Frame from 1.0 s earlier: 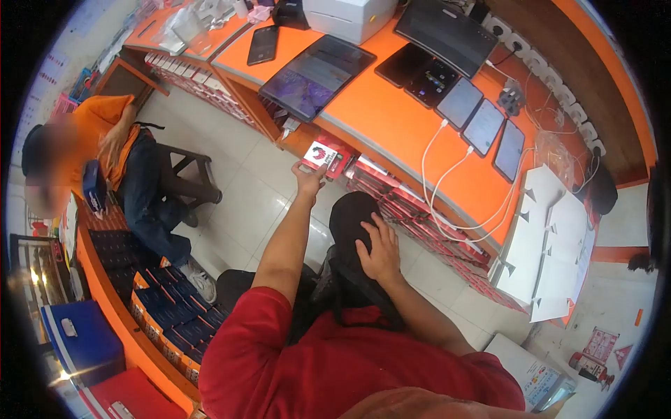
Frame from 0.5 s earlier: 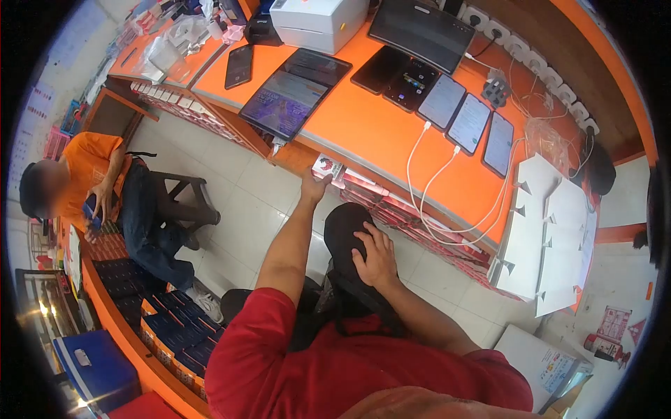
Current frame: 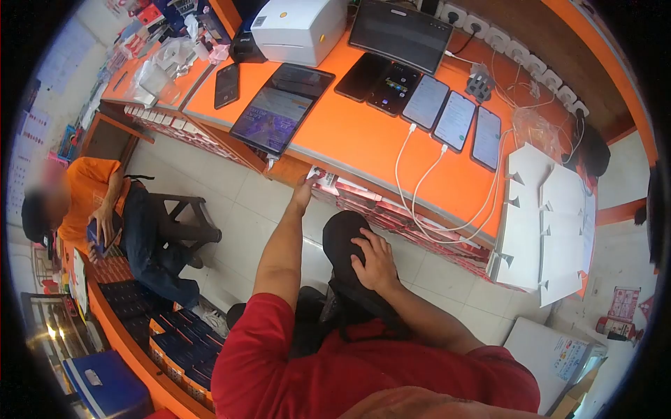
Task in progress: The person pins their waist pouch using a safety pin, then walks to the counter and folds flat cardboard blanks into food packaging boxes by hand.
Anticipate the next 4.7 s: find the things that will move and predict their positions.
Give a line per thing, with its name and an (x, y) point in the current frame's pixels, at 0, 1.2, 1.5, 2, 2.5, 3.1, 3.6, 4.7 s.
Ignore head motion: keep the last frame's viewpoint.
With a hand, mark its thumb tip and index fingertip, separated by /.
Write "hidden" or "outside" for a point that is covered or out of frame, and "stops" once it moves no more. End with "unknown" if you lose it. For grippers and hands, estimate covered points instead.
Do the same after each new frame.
cardboard box blank, red and green outside, white inside: (563, 233) (573, 246) (573, 243) (565, 235) (544, 230) (239, 241) (234, 280) (216, 324)
left hand: (317, 176)/(312, 174) (302, 272)/(302, 268) (304, 275)/(304, 271) (302, 275)/(304, 272) (299, 279)/(301, 276) (253, 288)/(269, 264) (242, 301)/(249, 287) (238, 312)/(244, 294)
right hand: (355, 258)/(356, 240) (540, 248)/(547, 249) (545, 252)/(550, 251) (554, 244)/(555, 243) (538, 229)/(540, 235) (279, 321)/(284, 312) (276, 278)/(268, 269) (269, 326)/(266, 312)

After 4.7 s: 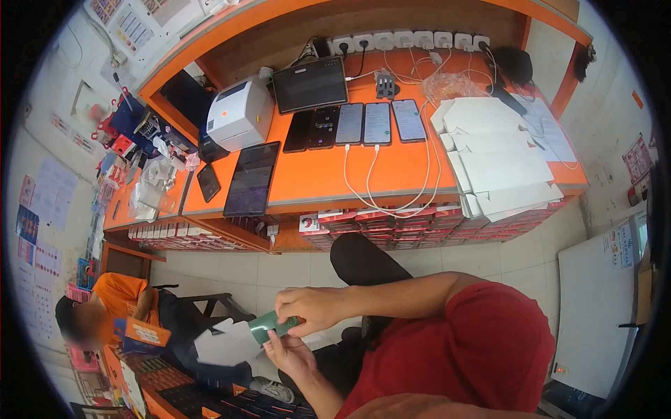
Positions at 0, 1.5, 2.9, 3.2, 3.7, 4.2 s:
cardboard box blank, red and green outside, white inside: (246, 337) (275, 307) (263, 305) (268, 307) (262, 335) (263, 334)
left hand: (267, 333)/(269, 319) (288, 339)/(279, 326) (257, 337)/(254, 322) (249, 342)/(251, 327) (262, 332)/(269, 327) (262, 337)/(259, 327)
right hand: (293, 331)/(287, 321) (287, 305)/(279, 291) (282, 330)/(278, 325) (299, 343)/(272, 336) (283, 337)/(259, 315) (290, 336)/(278, 326)

